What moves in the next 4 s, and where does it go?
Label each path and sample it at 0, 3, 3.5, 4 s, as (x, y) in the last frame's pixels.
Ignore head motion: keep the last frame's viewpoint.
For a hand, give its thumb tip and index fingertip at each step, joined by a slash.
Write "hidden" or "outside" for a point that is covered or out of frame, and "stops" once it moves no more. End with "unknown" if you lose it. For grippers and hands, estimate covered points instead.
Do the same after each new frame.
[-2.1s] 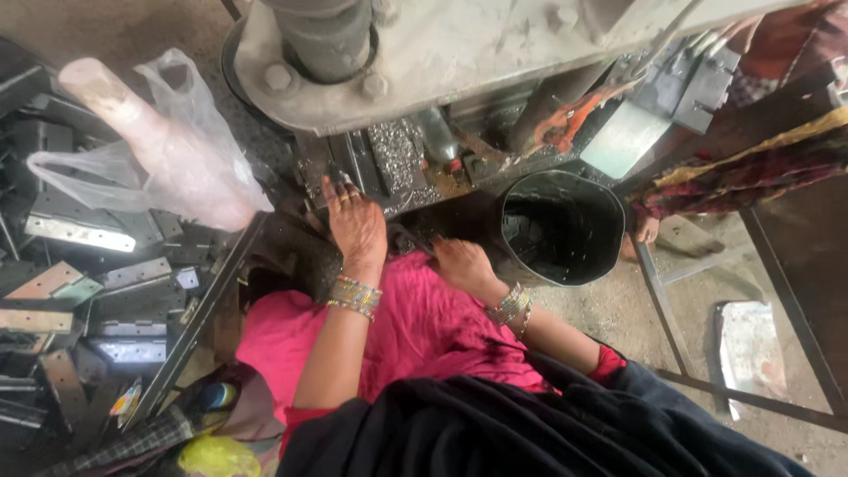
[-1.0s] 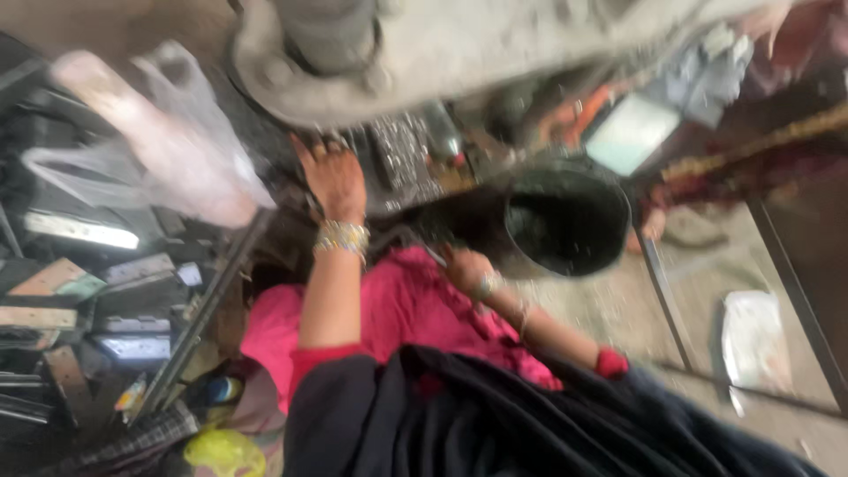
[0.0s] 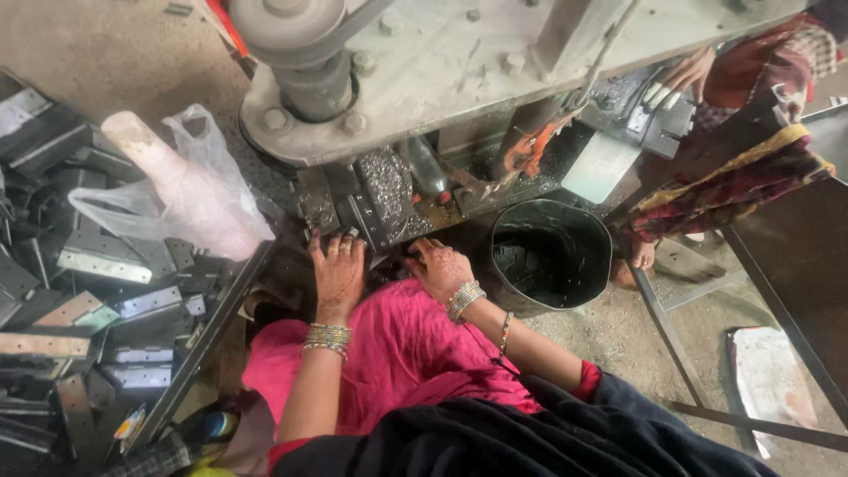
left hand: (361, 251)/(355, 235) (351, 230)/(345, 211) (355, 220)/(347, 204) (355, 217)/(346, 199)

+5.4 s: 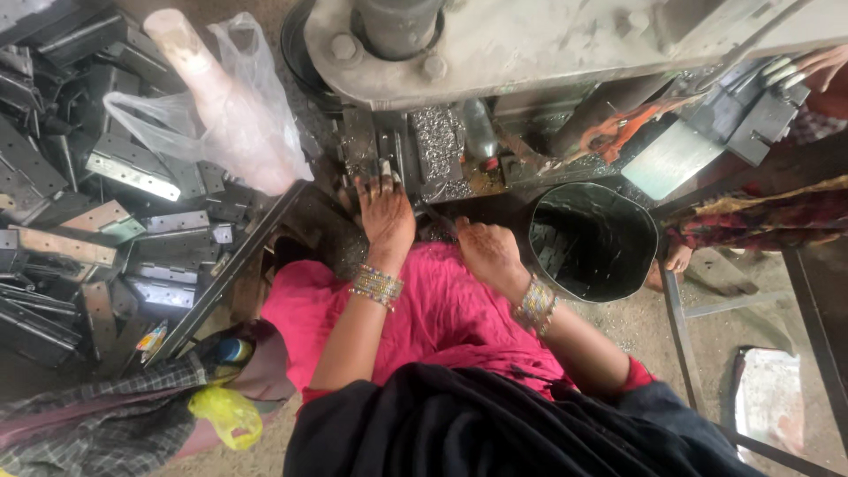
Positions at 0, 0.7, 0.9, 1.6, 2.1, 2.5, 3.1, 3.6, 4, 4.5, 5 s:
metal tube lever handle: (447, 224) (458, 257) (460, 254) (459, 260) (439, 220) (432, 213) (440, 213) (442, 213) (459, 251) (458, 246) (457, 236)
copper-tinted steel hinge: (95, 217) (95, 217) (95, 217) (95, 217) (95, 217) (95, 217) (360, 173) (391, 172) (390, 171) (388, 158) (386, 140)
left hand: (400, 197)/(394, 177) (407, 185)/(396, 178) (401, 177)/(394, 168) (392, 136)/(385, 130) (314, 231)/(298, 214) (187, 206)/(192, 193) (342, 190)/(345, 166) (408, 210)/(403, 193) (406, 201)/(399, 187) (401, 194)/(395, 188) (405, 172)/(399, 165)
right hand: (469, 241)/(468, 228) (457, 266)/(468, 247) (455, 262)/(470, 248) (456, 264)/(467, 247) (447, 203)/(457, 190) (443, 193)/(456, 189) (443, 201)/(455, 200) (443, 216)/(456, 204) (450, 256)/(464, 244) (458, 258)/(466, 246) (460, 259)/(470, 250)

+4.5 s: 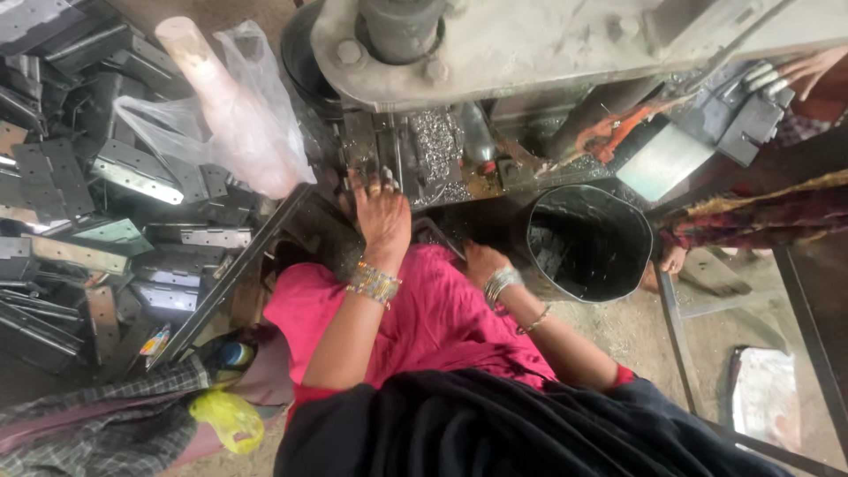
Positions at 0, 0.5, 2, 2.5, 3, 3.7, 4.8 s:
metal tube lever handle: (454, 248) (453, 238) (458, 223) (439, 214) (454, 244) (456, 249) (451, 234)
copper-tinted steel hinge: (384, 162) (382, 145) hidden (389, 170) (390, 166) (384, 162) (374, 131)
left hand: (397, 197)/(392, 191) (401, 176)/(395, 169) (435, 164)/(429, 148) (401, 191)/(396, 176) (404, 199)/(398, 178) (406, 191)/(398, 185) (391, 147)/(383, 145)
right hand: (455, 260)/(462, 248) (456, 261)/(466, 252) (451, 228)/(456, 215) (444, 228)/(456, 212) (451, 259)/(463, 245) (455, 259)/(462, 244) (459, 254)/(465, 239)

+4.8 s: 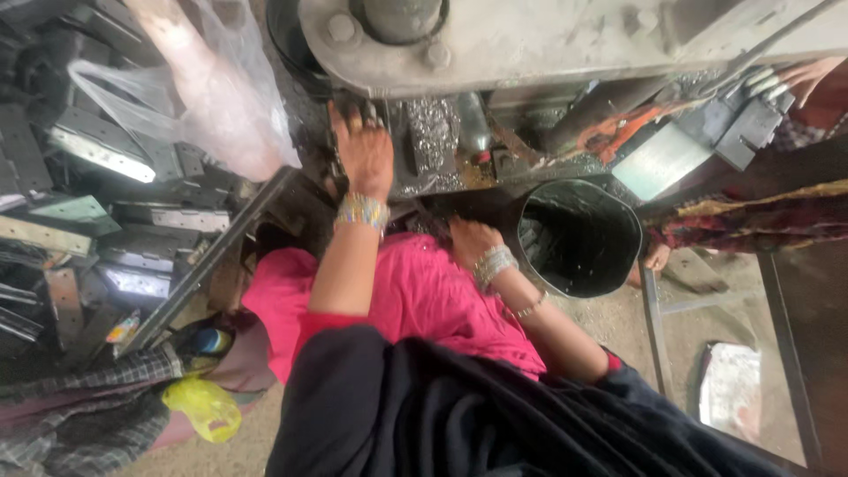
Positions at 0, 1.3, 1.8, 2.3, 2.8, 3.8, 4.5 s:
metal tube lever handle: (440, 225) (444, 243) (426, 210) (426, 211) (427, 210) (448, 214) (448, 214)
brass-tinted steel hinge: (44, 237) (44, 237) (44, 237) (44, 237) (14, 228) (382, 218) (403, 209)
left hand: (381, 132)/(373, 129) (380, 140)/(374, 131) (208, 214)/(206, 201) (150, 234)/(145, 205) (99, 236)/(30, 244) (386, 243)/(376, 214) (398, 224)/(397, 206)
right hand: (447, 247)/(454, 231) (440, 254)/(453, 232) (436, 216)/(451, 208) (439, 216)/(452, 211) (443, 216)/(456, 208) (401, 258)/(398, 204) (403, 241)/(399, 217)

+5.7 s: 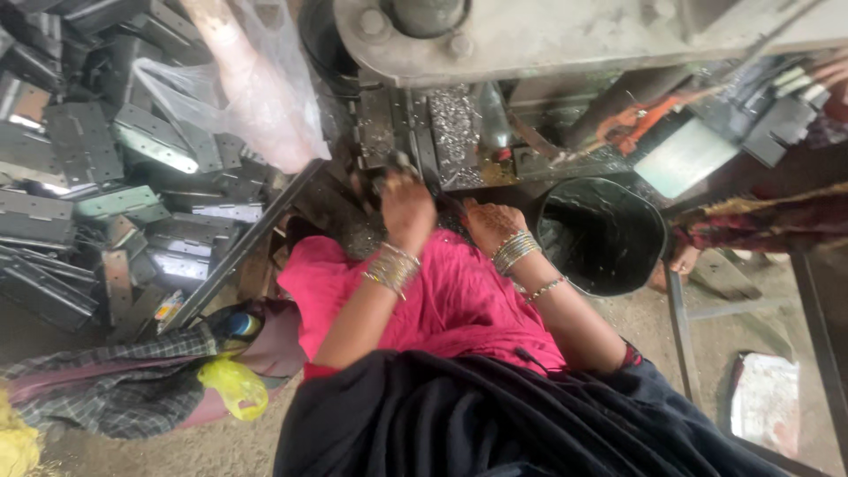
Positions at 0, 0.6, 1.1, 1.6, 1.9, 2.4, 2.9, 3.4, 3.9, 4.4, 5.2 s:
metal tube lever handle: (454, 205) (458, 213) (462, 218) (464, 224) (466, 234) (467, 237) (462, 226) (464, 230) (465, 242) (457, 204) (456, 203)
brass-tinted steel hinge: (401, 162) (401, 144) (402, 140) (402, 142) (399, 139) (399, 141) (397, 125) (388, 107) (392, 108) hidden hidden
left hand: (418, 185)/(410, 173) (419, 170)/(412, 164) (418, 170)/(410, 168) (424, 176)/(415, 177) (414, 172)/(412, 161) (415, 168)/(410, 160) (410, 151)/(407, 148) (408, 122)/(401, 114) (405, 124)/(399, 115) (410, 188)/(404, 167) (425, 164)/(411, 139)
right hand: (466, 218)/(472, 208) (468, 229)/(476, 220) (473, 244)/(482, 229) (470, 240)/(480, 226) (468, 248)/(477, 237) (463, 252)/(474, 236) (460, 243)/(473, 236) (464, 244)/(476, 232) (462, 246)/(476, 234) (461, 213)/(471, 203) (457, 212)/(468, 201)

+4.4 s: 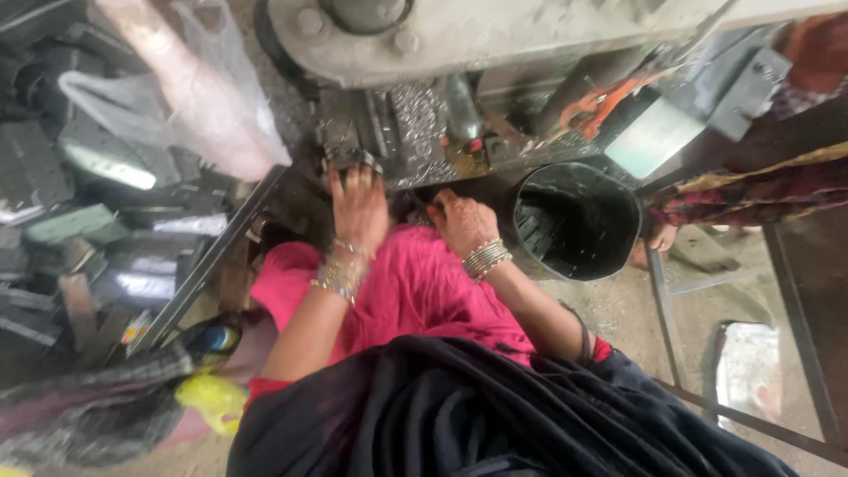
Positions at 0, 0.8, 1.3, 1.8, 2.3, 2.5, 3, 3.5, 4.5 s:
metal tube lever handle: (427, 201) (423, 201) (421, 202) (440, 238) (443, 233) (435, 216) (438, 225) (441, 235) (419, 199)
left hand: (380, 188)/(372, 166) (390, 163)/(374, 138) (385, 181)/(380, 169) (381, 176)/(377, 161) (384, 163)/(377, 158) (383, 166)/(375, 163) (381, 147)/(378, 153) (371, 117)/(363, 114) (225, 184)/(193, 181)
right hand: (431, 211)/(442, 199) (426, 210)/(438, 198) (421, 220)/(437, 199) (436, 246)/(451, 239) (448, 241)/(451, 228) (442, 236)/(454, 223) (439, 236)/(452, 227) (434, 237)/(451, 222) (430, 194)/(442, 189)

